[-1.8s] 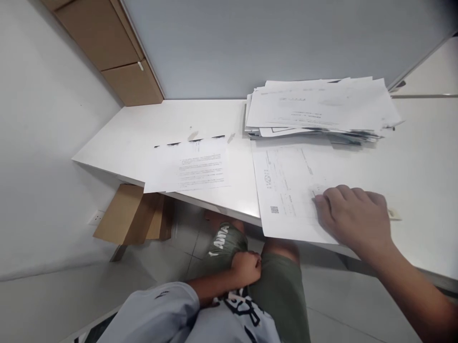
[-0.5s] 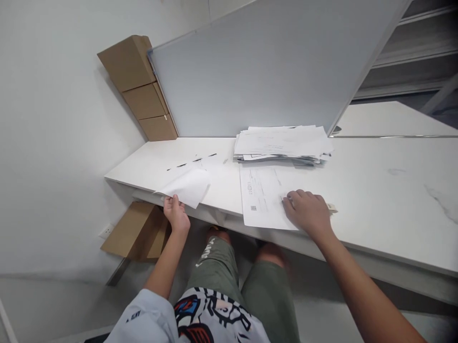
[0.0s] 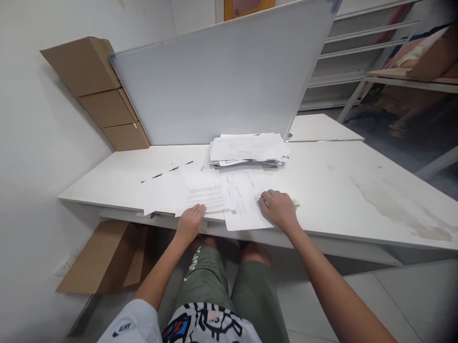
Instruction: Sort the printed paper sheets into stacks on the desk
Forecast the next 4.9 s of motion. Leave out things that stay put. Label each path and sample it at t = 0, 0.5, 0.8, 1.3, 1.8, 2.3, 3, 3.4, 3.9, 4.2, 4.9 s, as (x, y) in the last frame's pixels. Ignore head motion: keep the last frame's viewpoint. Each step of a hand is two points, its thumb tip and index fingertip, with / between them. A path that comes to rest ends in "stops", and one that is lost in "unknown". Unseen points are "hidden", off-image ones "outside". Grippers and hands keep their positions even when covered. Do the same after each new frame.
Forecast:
left hand: (199, 217)/(209, 209) (202, 220)/(210, 208) (203, 218)/(210, 208) (205, 219)/(210, 209) (206, 219)/(210, 210) stops
right hand: (263, 198)/(264, 201) (264, 198)/(265, 201) (264, 198)/(264, 196) (263, 198)/(263, 188) (264, 200)/(261, 191) stops

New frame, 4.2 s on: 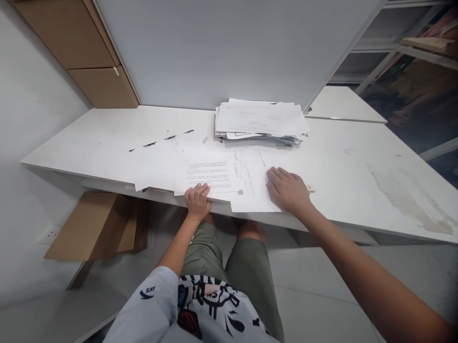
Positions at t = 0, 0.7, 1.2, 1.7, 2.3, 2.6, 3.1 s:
printed form with QR code: (255, 179) (255, 179) (259, 188) (249, 64) (253, 122) (261, 124) (261, 124)
sheet with text paragraphs: (205, 172) (205, 172) (200, 172) (199, 172) (203, 177) (205, 175) (218, 180)
left hand: (205, 197)/(209, 188) (205, 197)/(209, 187) (203, 196)/(208, 187) (202, 197)/(207, 188) (208, 203)/(210, 193) (209, 200)/(210, 190) (218, 208)/(221, 194)
right hand: (270, 182)/(267, 170) (270, 181)/(266, 170) (281, 200)/(265, 191) (317, 56)/(306, 49) (287, 104)/(280, 103) unknown

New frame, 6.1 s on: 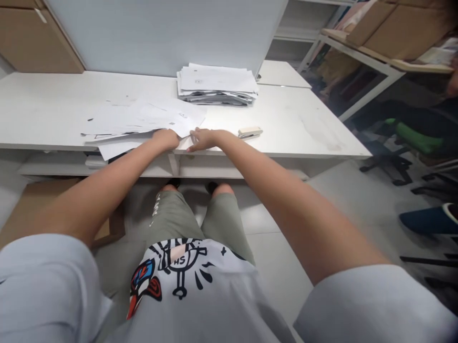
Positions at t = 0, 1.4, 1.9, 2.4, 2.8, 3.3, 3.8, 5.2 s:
printed form with round seal: (161, 129) (194, 129) (187, 126) (191, 130) (193, 131) (197, 120) stops
cream stapler: (250, 132) (248, 131) (248, 131) (249, 131) (248, 131) (248, 123) stops
right hand: (187, 149)/(189, 134) (258, 133)/(252, 129) (259, 136)/(254, 129) (258, 137)/(254, 129) (258, 137)/(254, 129) (232, 105)/(235, 94) (223, 119)/(227, 111) (217, 115)/(220, 114)

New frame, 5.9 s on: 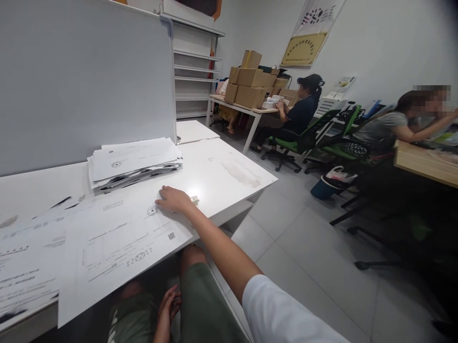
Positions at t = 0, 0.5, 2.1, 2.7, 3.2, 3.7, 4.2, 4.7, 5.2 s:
printed form with round seal: (118, 248) (118, 248) (117, 246) (116, 145) (143, 155) (136, 166) stops
printed certificate sheet: (21, 272) (21, 272) (21, 272) (21, 272) (21, 272) (41, 274) (47, 283) (140, 233) (143, 231)
cream stapler: (188, 202) (188, 202) (188, 202) (183, 210) (184, 212) (185, 214) (185, 215) (180, 213) (181, 209)
left hand: (175, 289)/(175, 287) (175, 289)/(175, 289) (78, 277)/(45, 250) (61, 141)/(38, 131) (117, 159)/(107, 157) (77, 235)/(69, 214) (45, 284)/(58, 278) (171, 232)/(176, 229) (174, 240)/(178, 241)
right hand: (155, 201)/(160, 194) (159, 204)/(159, 194) (153, 202)/(155, 184) (183, 187)/(176, 188) (172, 199)/(169, 203) (175, 201)/(178, 206) (185, 197)/(184, 204) (179, 196)/(178, 201) (183, 195)/(180, 203)

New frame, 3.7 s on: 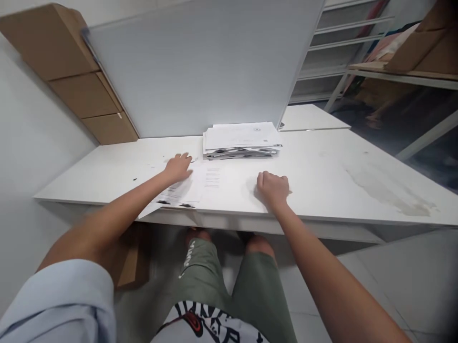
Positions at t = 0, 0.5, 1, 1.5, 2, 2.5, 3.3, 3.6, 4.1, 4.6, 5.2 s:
printed certificate sheet: (175, 185) (175, 193) (230, 189) (233, 188) (237, 194) (169, 161) (232, 192) (227, 197) (225, 199) (229, 196) (226, 199)
left hand: (192, 172)/(190, 159) (178, 189)/(181, 190) (251, 199)/(254, 199) (251, 206)/(253, 209) (243, 220)/(250, 198) (176, 178)/(179, 173) (237, 208)/(237, 195) (246, 219)/(256, 200) (246, 216)/(255, 199) (262, 219)/(265, 203) (259, 219)/(265, 205)
right hand: (261, 175)/(261, 181) (274, 175)/(269, 182) (267, 172)/(263, 177) (271, 172)/(265, 179) (274, 172)/(266, 178) (274, 171)/(266, 177) (276, 172)/(267, 177) (283, 172)/(273, 178) (286, 172)/(275, 177) (278, 177)/(271, 177) (269, 176)/(266, 173)

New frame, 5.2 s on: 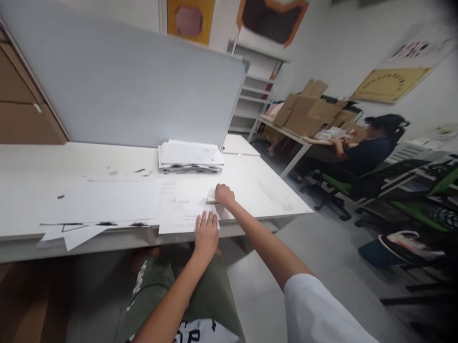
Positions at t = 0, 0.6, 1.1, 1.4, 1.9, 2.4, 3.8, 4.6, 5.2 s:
printed certificate sheet: (188, 212) (193, 209) (194, 205) (194, 206) (157, 195) (177, 193) (190, 207) stops
left hand: (213, 226)/(217, 214) (197, 231)/(202, 211) (193, 231)/(205, 212) (193, 232)/(206, 214) (145, 205)/(149, 198) (168, 218)/(185, 206) (187, 226)/(194, 217) (189, 226)/(195, 215) (191, 227)/(197, 216)
right hand: (219, 190)/(217, 187) (215, 187)/(212, 183) (217, 193)/(210, 187) (214, 182)/(210, 183) (211, 184)/(209, 185) (212, 185)/(209, 184) (217, 185)/(210, 185) stops

